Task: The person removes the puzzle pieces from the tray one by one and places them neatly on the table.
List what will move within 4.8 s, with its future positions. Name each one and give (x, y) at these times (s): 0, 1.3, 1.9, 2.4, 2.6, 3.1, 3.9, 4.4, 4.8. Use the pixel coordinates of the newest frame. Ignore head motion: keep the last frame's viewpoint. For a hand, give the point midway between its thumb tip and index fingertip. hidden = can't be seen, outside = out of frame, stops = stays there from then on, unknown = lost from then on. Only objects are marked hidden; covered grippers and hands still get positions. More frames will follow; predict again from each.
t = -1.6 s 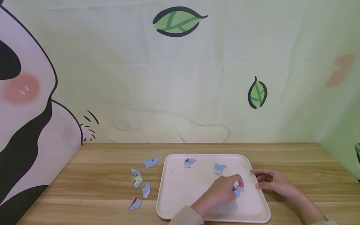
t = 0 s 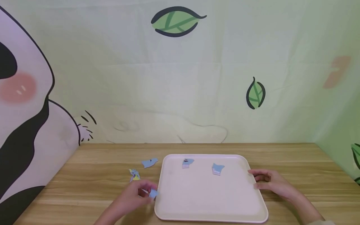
plain light blue puzzle piece: (153, 194) (144, 211) (144, 211) (144, 211) (144, 211) hidden hidden hidden hidden
left hand: (155, 188) (147, 201) (155, 186) (172, 168) (177, 163) (185, 155) (186, 156) (186, 158) (186, 159)

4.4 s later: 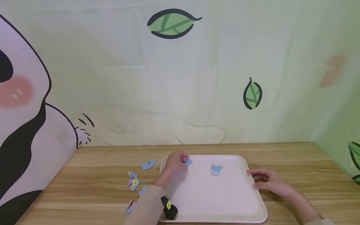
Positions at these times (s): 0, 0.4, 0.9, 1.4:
blue puzzle piece with dark marking and white edge: (187, 162) (185, 162) (185, 164) (171, 160)
left hand: (185, 159) (184, 160) (183, 158) (172, 154)

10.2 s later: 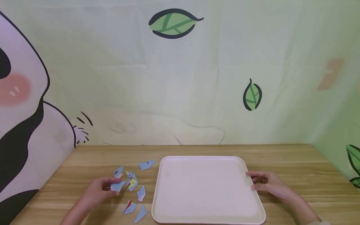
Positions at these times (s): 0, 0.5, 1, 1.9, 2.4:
blue puzzle piece with white edge: (117, 186) (116, 192) stops

